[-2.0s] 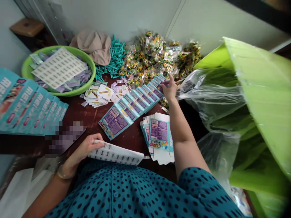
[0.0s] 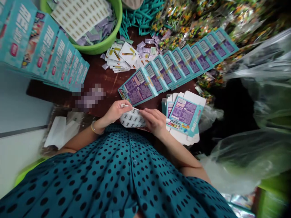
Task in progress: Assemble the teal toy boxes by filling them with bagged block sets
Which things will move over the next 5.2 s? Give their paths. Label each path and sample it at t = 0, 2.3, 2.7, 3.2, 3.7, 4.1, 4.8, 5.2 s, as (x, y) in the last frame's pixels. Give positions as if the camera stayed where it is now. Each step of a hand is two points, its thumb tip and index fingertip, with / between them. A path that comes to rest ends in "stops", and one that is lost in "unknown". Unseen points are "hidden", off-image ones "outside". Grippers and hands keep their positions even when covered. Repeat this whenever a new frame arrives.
white sticker sheet: (133, 118) hidden (60, 123) stops
batch of teal toy boxes: (177, 67) hidden (164, 73) (174, 69) (180, 66) (183, 62) (183, 65) (188, 62)
left hand: (133, 109)/(130, 110) (63, 100)/(60, 88) (138, 103)/(131, 85) (149, 98)/(138, 79) (154, 95)/(146, 77) (155, 96)/(145, 79) (147, 100)/(151, 89) (159, 98)/(160, 71)

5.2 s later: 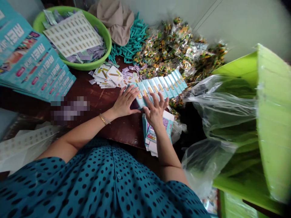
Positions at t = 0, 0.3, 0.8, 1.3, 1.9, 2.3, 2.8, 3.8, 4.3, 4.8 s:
batch of teal toy boxes: (158, 89) (156, 91) (151, 90) (152, 88) (156, 90) (157, 90) (156, 89) (156, 90) (144, 93) (125, 99)
left hand: (140, 113)/(140, 92) (135, 114)/(134, 93) (134, 115)/(134, 95) (142, 113)/(142, 90) (140, 115)/(136, 100) (141, 117)/(136, 99) (139, 116)/(133, 100) (135, 117)/(134, 101) (119, 92)/(124, 97) unknown
right hand: (143, 106)/(142, 97) (147, 102)/(144, 97) (144, 97)/(143, 96) (152, 104)/(150, 98) (142, 107)/(142, 99) (150, 103)/(149, 93) (171, 89)/(171, 82) (179, 75)/(182, 73) (183, 77)/(177, 84) (170, 90)/(153, 96)

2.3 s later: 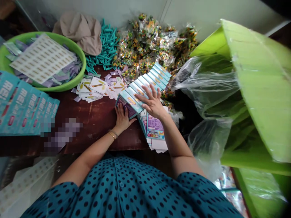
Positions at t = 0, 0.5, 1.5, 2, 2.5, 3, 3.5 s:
batch of teal toy boxes: (143, 90) (142, 89) (142, 89) (132, 97) (115, 107) (112, 101) (117, 94)
left hand: (136, 119)/(127, 104) (134, 119)/(123, 106) (130, 122)/(124, 108) (106, 103)/(114, 106) unknown
right hand: (139, 105)/(136, 95) (156, 85)/(154, 78) (160, 70)/(162, 67) (163, 71)/(160, 79) (154, 87)/(142, 96) (141, 86)/(138, 89) (148, 96)/(145, 87)

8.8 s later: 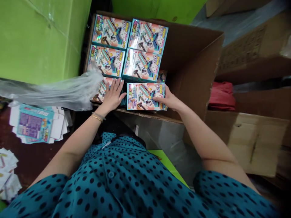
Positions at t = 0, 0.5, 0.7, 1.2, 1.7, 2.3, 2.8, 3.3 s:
batch of teal toy boxes: (145, 97) (152, 99) (153, 98) (154, 97) (156, 98) (151, 98) (151, 99) hidden
small stack of teal toy boxes: hidden hidden hidden hidden (138, 98) (91, 82) (114, 51) hidden
left hand: (128, 93)/(126, 80) (141, 110)/(144, 97) (139, 108)/(145, 97) (149, 99)/(152, 100) (146, 102)/(150, 104) (93, 76)/(91, 64) (102, 34)/(104, 46) unknown
right hand: (151, 99)/(157, 83) (161, 90)/(171, 89) stops

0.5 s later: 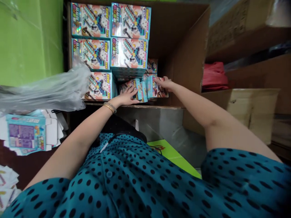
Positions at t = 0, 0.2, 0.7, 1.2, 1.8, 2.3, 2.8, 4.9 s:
small stack of teal toy boxes: hidden hidden hidden (131, 90) (78, 79) (98, 43) hidden (111, 52)
left hand: (136, 102)/(138, 89) (134, 101)/(139, 89) (143, 90)/(146, 91) (140, 92)/(144, 93) (76, 68)/(72, 56) (78, 21)/(84, 37) unknown

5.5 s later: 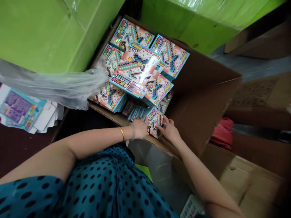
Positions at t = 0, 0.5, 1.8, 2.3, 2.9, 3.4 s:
batch of teal toy boxes: (150, 120) (152, 120) (138, 112) (124, 123) (124, 123) hidden
small stack of teal toy boxes: (137, 71) (137, 71) (137, 71) (139, 71) (161, 113) (125, 113)
left hand: (151, 132)/(149, 116) (154, 131)/(154, 116) (116, 130)/(121, 120) (125, 61)/(130, 59) (140, 114)/(154, 92) (112, 103)/(117, 97)
right hand: (158, 124)/(164, 115) (161, 125)/(163, 115) (153, 102)/(153, 103) (146, 64)/(148, 60) (183, 118)/(192, 89) unknown

